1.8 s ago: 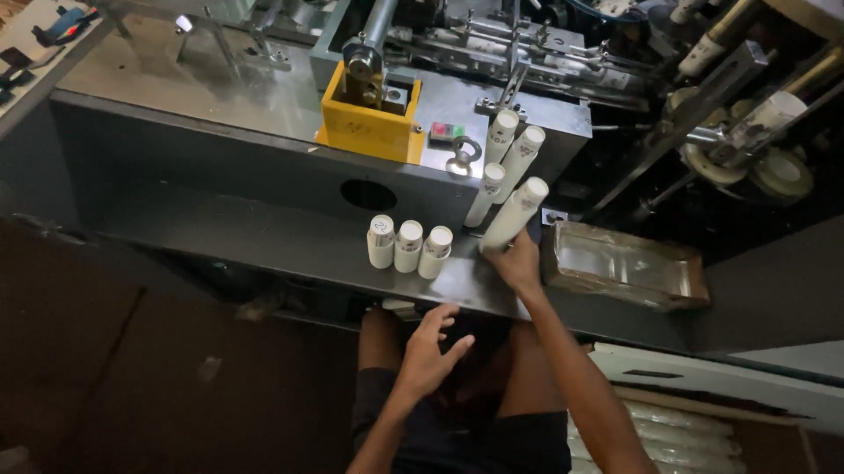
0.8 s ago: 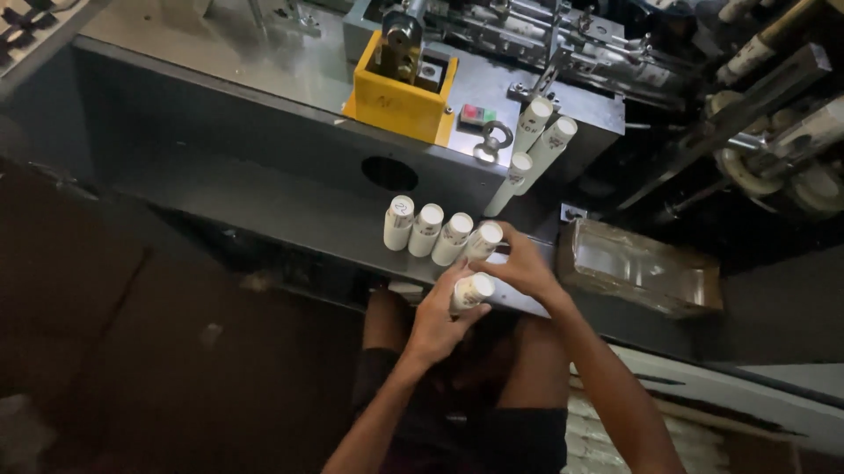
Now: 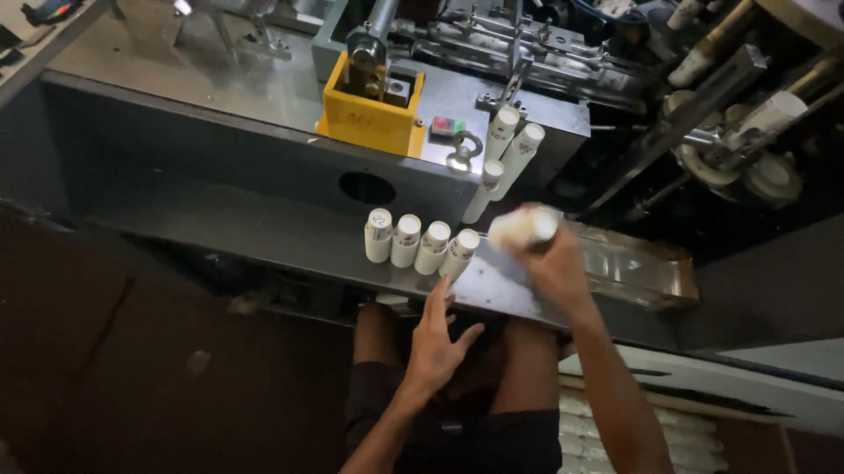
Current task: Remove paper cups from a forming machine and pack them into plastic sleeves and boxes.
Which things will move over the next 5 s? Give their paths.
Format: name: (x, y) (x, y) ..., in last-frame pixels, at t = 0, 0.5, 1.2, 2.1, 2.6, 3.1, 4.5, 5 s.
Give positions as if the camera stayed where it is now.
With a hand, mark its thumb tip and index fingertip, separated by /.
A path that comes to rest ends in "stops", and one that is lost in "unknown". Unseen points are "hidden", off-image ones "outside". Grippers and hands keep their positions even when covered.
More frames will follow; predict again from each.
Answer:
stack of white paper cups: (484, 192) (496, 179) (520, 277) (490, 270) (490, 258) stops
stack of white paper cups: hidden hidden hidden (497, 311) (523, 280) (517, 270) stops
stack of white paper cups: (518, 159) (518, 159) (518, 159) (518, 159) (518, 159) (518, 159) (551, 240) (623, 215)
left hand: (480, 327)/(444, 276) (479, 339)/(458, 298) (501, 315)/(485, 280) (508, 329)/(494, 287) (502, 328)/(472, 273) (467, 340)/(450, 301) (522, 333)/(511, 299) (518, 339)/(510, 304)
right hand: (503, 247)/(519, 214) (480, 222)/(485, 195) (504, 311)/(501, 282) (500, 265)/(506, 244) (498, 302)/(504, 274) (514, 268)/(529, 222) (516, 275)/(520, 249) (548, 255)/(557, 232)

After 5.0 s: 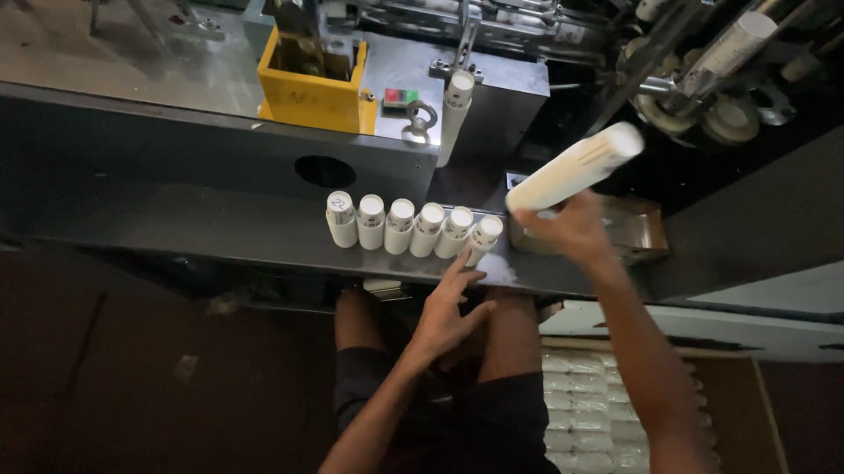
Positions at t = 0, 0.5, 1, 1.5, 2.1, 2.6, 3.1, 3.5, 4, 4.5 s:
stack of white paper cups: (574, 170) (514, 241) (516, 241) (523, 235) (510, 243) stops
stack of white paper cups: (727, 54) (727, 54) (727, 54) (727, 54) (727, 54) (742, 3) (584, 184) (487, 295) (533, 261) (531, 258)
left hand: (492, 307)/(482, 273) (497, 314)/(487, 281) (516, 313)/(507, 281) (519, 310)/(512, 278) (499, 328)/(492, 296) (467, 320)/(462, 286) (461, 295)/(454, 258) (450, 282)/(468, 266) (496, 317)/(499, 299) (515, 310)/(514, 290)
right hand: (515, 220)/(523, 196) (503, 263)/(511, 231) (508, 262)/(524, 226) (510, 250)/(524, 220) (507, 274)/(527, 245) (725, 39)/outside (654, 54)/outside (474, 321)/(487, 281) (520, 275)/(533, 244) (528, 275)/(541, 230)

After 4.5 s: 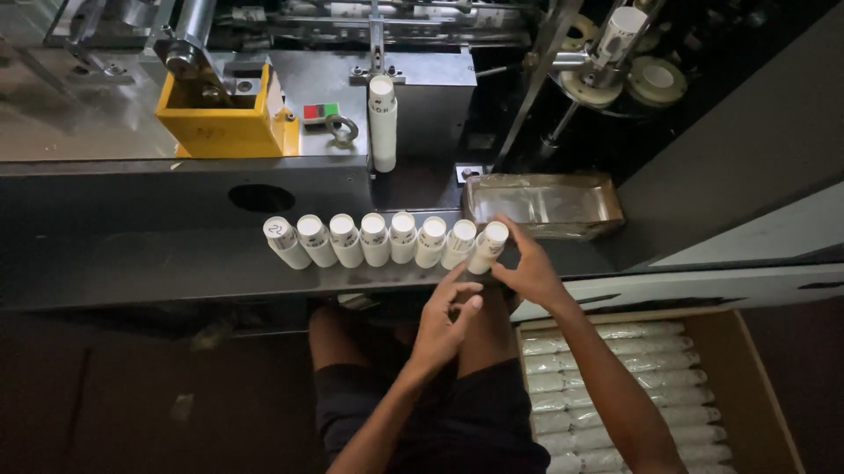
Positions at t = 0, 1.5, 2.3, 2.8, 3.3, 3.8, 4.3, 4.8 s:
stack of white paper cups: (382, 124) (382, 124) (382, 124) (382, 124) (410, 114) (442, 247) (513, 278) (504, 246)
left hand: (477, 300)/(475, 280) (467, 318)/(470, 280) (377, 319)/(365, 293) (342, 371)/(325, 356) (363, 363)/(355, 352) (439, 312)/(416, 265) (495, 313)/(490, 285) (499, 314)/(488, 284)
right hand: (488, 263)/(498, 218) (472, 315)/(499, 278) (421, 121)/(437, 92) (387, 88)/(406, 53) (404, 165)/(398, 142) (437, 290)/(418, 243) (491, 310)/(495, 277) (498, 264)/(507, 234)

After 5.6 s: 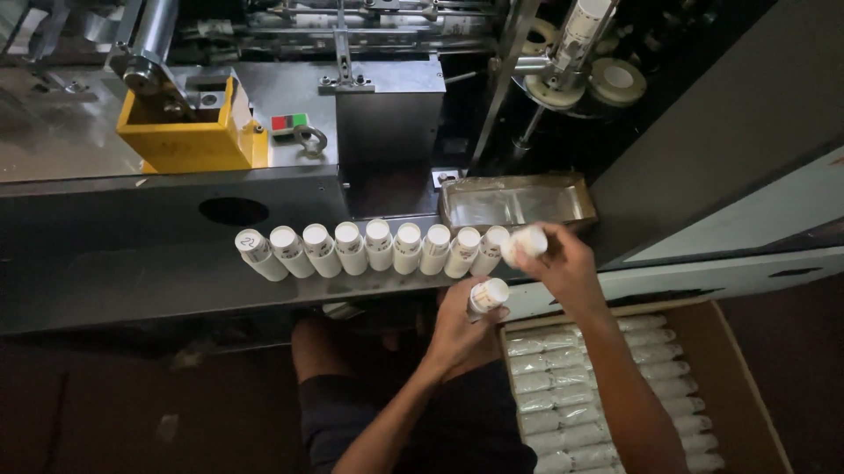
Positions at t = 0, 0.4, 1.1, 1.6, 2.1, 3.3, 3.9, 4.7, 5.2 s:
stack of white paper cups: (487, 298) (542, 246) (527, 250) stops
short stack of white paper cups: (583, 24) (583, 24) (583, 24) (519, 206) (474, 335) (527, 302) (346, 315) (197, 256) (197, 256)
left hand: (506, 315)/(490, 281) (502, 320)/(483, 272) (489, 332)/(481, 302) (426, 331)/(422, 312) (458, 344)/(460, 294) (514, 319)/(508, 280) (359, 309)/(324, 285) (250, 321)/(235, 316) (445, 289)/(410, 230)
right hand: (517, 256)/(524, 231) (512, 278)/(517, 253) (619, 85)/(647, 51) outside (471, 336)/(468, 305) (541, 259)/(547, 235) (591, 231)/(565, 228) (514, 195)/(510, 196) (500, 267)/(497, 256)

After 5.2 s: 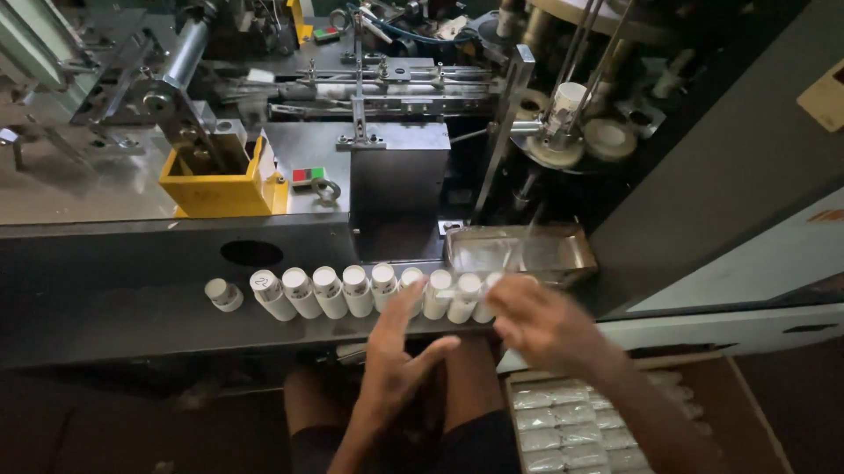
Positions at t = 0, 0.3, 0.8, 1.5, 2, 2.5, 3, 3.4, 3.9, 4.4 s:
stack of white paper cups: (523, 303) (523, 303) (523, 303) (523, 303) (528, 335) (516, 415) hidden hidden hidden hidden
clear plastic sleeve: (508, 270) (464, 321) (444, 374) (525, 334) (518, 334) (513, 406) hidden hidden hidden hidden
clear plastic sleeve: hidden hidden hidden hidden hidden hidden hidden hidden (532, 255) (467, 370)
left hand: (448, 339)/(415, 284) (436, 352)/(437, 352) (431, 351)/(427, 375) (514, 309)/(514, 306) (499, 340)/(492, 327) (497, 350)/(500, 354) (497, 371)/(494, 354) (489, 389)/(490, 374) (458, 325)/(428, 280) (454, 349)/(449, 370)
right hand: (499, 319)/(496, 308) (486, 347)/(486, 320) (470, 367)/(462, 355) (558, 291)/(547, 291) (529, 345)/(528, 319) (503, 337)/(488, 340) (549, 416)/(536, 388) (519, 262)/(515, 255) (527, 290)/(514, 279) (475, 362)/(478, 338)

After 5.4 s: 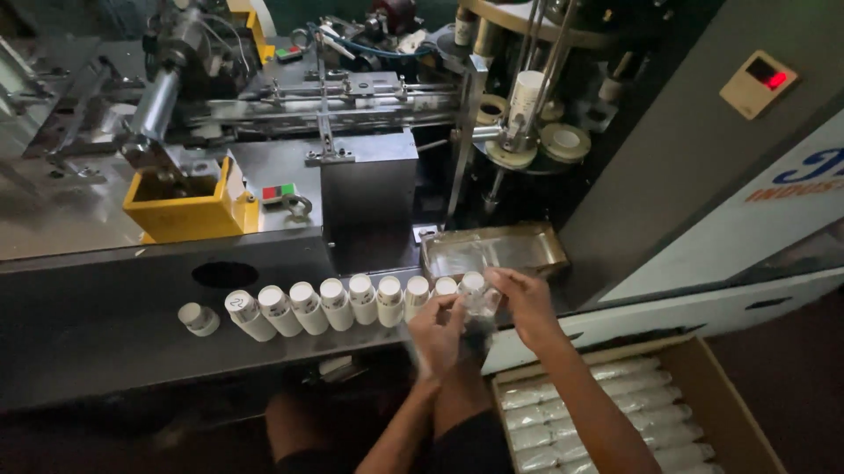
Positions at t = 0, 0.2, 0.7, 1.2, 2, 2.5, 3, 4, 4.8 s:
stack of white paper cups: (472, 296) (473, 313) (500, 318) (460, 393) hidden hidden hidden hidden hidden
stack of white paper cups: (446, 290) (446, 290) (446, 290) (446, 290) (446, 290) (446, 290) (446, 290) (447, 308) (445, 308)
clear plastic sleeve: (475, 320) (470, 341) (504, 319) (463, 390) hidden hidden hidden hidden hidden
clear plastic sleeve: hidden hidden hidden hidden hidden (449, 323) (407, 356) (456, 316) (450, 315)
left hand: (461, 300)/(459, 299) (458, 308)/(453, 306) (456, 323)/(463, 323) (451, 335)/(448, 334) (463, 369)/(461, 354) (422, 319)/(418, 325) (394, 338)/(392, 365) (436, 314)/(430, 305) (440, 306)/(429, 297)
right hand: (494, 279)/(485, 279) (482, 289)/(479, 286) (502, 330)/(499, 316) (458, 367)/(457, 353) (486, 244)/(483, 246) (473, 326)/(463, 307) (458, 335)/(452, 321) (459, 278)/(455, 279) (465, 280)/(457, 284)

